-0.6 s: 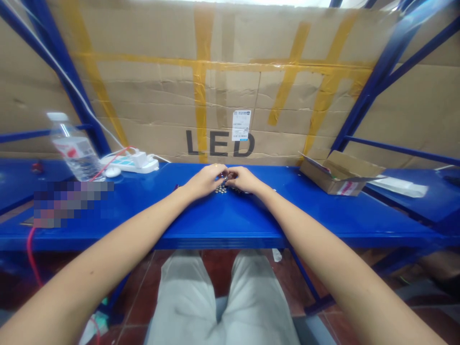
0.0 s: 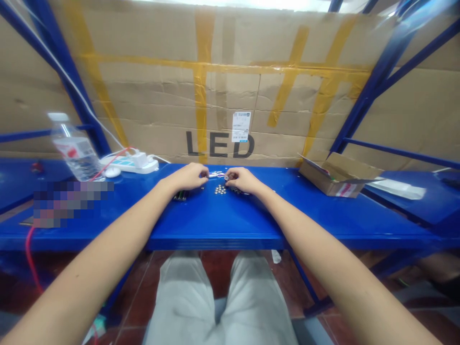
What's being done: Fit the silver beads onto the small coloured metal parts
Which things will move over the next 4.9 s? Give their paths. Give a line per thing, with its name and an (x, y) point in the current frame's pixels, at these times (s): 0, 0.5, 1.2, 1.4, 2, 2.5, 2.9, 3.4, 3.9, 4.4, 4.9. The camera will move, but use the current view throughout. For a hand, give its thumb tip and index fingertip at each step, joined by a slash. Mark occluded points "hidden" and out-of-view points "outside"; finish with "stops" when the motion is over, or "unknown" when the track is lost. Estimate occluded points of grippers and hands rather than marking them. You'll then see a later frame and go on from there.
purple metal laser pointer tube: (227, 176) (228, 175) (226, 176) (227, 175) (226, 176) (224, 177) (223, 172) (218, 165) (222, 167) (222, 169) (222, 173)
small metal end cap: hidden hidden hidden hidden hidden hidden hidden (239, 180) (231, 166) (229, 170) (227, 173)
left hand: (208, 179)/(211, 180) (200, 189)/(202, 189) (212, 178)/(215, 177) (222, 177)/(226, 175) (223, 179)/(226, 176) (222, 179)/(223, 176) (226, 172)/(223, 171) (218, 161)/(216, 161) (225, 171)/(224, 169) (225, 173)/(225, 172) (224, 172)/(225, 176)
right hand: (226, 185)/(226, 181) (227, 182)/(227, 178) (225, 184)/(224, 181) (225, 185)/(224, 182) (225, 184)/(224, 182) (225, 184)/(223, 182) (226, 176)/(223, 177) (245, 181)/(237, 182) (233, 167)/(232, 167) (231, 171)/(229, 172) (228, 175)/(228, 179)

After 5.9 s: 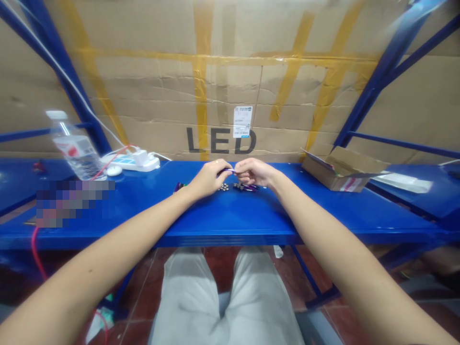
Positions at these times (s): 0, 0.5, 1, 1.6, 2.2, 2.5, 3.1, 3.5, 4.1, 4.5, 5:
purple metal laser pointer tube: (230, 171) (217, 168) (211, 169) (215, 172) (216, 172) (217, 169) (219, 166) (217, 169) (214, 173) stops
left hand: (231, 171)/(233, 172) (223, 169)/(224, 169) (215, 172)/(217, 171) (215, 174)/(217, 177) (216, 175)/(219, 176) (213, 171)/(214, 167) (224, 163)/(219, 163) (201, 141)/(219, 154) (206, 149)/(218, 159) (209, 151)/(217, 160) (205, 149)/(216, 160)
right hand: (234, 173)/(241, 171) (249, 185)/(247, 184) (230, 170)/(227, 168) (226, 174)/(223, 179) (224, 177)/(221, 179) (228, 172)/(224, 170) (223, 169)/(223, 171) (220, 172)/(219, 174) (217, 177)/(217, 178) stops

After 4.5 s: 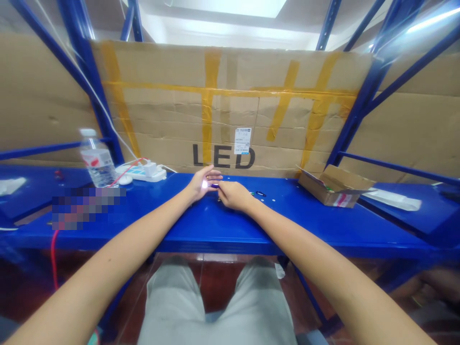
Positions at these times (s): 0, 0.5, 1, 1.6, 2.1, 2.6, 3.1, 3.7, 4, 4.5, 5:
purple metal laser pointer tube: (215, 186) (214, 185) (215, 186) (215, 185) (216, 184) (216, 184) (216, 184) (223, 179) (221, 178) (223, 179) (219, 183)
left hand: (213, 164)/(220, 173) (209, 162)/(219, 173) (208, 161)/(219, 173) (206, 160)/(219, 172) (206, 160)/(220, 172) (207, 160)/(220, 173) (206, 160)/(221, 172) (218, 180)/(218, 179) (211, 182)/(210, 182) (218, 180)/(214, 181) (212, 185)/(209, 184)
right hand: (218, 189)/(219, 191) (218, 189)/(218, 188) (218, 189)/(217, 187) (219, 189)/(218, 188) (220, 188)/(218, 186) (220, 187)/(219, 186) (220, 188)/(220, 188) (227, 184)/(224, 174) (234, 181)/(229, 181) (232, 184)/(226, 183) (241, 178)/(238, 179)

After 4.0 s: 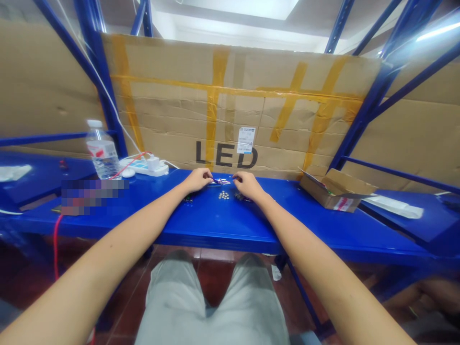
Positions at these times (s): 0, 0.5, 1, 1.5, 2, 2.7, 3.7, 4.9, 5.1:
purple metal laser pointer tube: hidden hidden hidden (195, 188) (231, 179) (239, 177) (237, 178) (232, 180) (232, 179)
left hand: (213, 180)/(212, 180) (220, 178)/(216, 179) (214, 183)/(210, 182) (189, 201)/(200, 191) (235, 190)/(236, 172) (218, 192)/(219, 195) (217, 196)/(219, 197) (230, 182)/(232, 182) (230, 182)/(231, 181)
right hand: (235, 180)/(231, 180) (234, 183)/(228, 181) (243, 177)/(240, 178) (247, 177)/(244, 179) (230, 182)/(233, 185) (235, 181)/(239, 184) (235, 183)/(237, 185) (231, 185)/(227, 182) (233, 183)/(227, 181)

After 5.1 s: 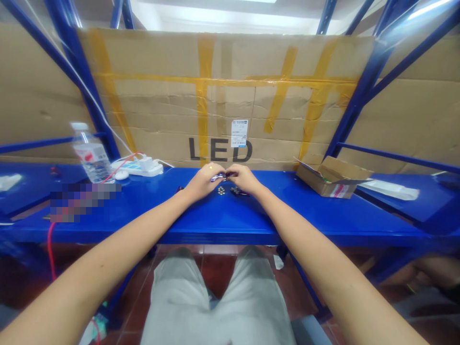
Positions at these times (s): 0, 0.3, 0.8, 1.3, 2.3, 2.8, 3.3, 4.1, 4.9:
left hand: (224, 177)/(225, 176) (223, 177)/(223, 175) (223, 179)/(224, 178) (222, 179)/(223, 179) (221, 176)/(222, 175) (221, 176)/(224, 174) (211, 192)/(212, 192) (204, 192)/(211, 191) (221, 179)/(224, 179)

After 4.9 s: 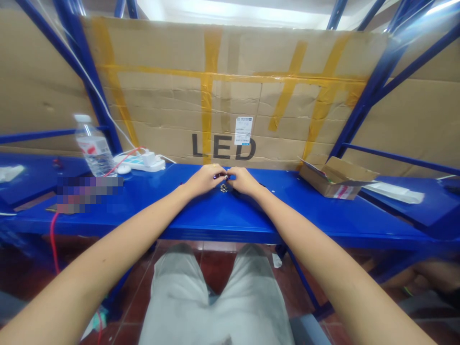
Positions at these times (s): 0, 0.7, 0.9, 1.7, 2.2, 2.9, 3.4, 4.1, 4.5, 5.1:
purple metal laser pointer tube: (227, 175) (229, 174) (230, 169) (230, 176) (228, 176) (226, 175) (219, 167) (213, 160) (220, 168) (224, 171)
small metal end cap: hidden hidden hidden hidden hidden hidden hidden (241, 183) (234, 165) (228, 169)
left hand: (224, 177)/(227, 176) (215, 187)/(216, 189) (212, 188)/(214, 189) (209, 188)/(209, 188) (220, 176)/(223, 173) (222, 176)/(225, 176) (221, 168)/(221, 166) (217, 162)/(217, 160) (224, 173)/(225, 169) (223, 170)/(221, 178)
right hand: (229, 180)/(223, 180) (231, 179)/(226, 177) (227, 177)/(226, 175) (232, 180)/(226, 177) (231, 180)/(224, 179) (229, 181)/(224, 181) (232, 170)/(227, 169) (243, 183)/(240, 185) (235, 166)/(232, 166) (229, 173)/(229, 167)

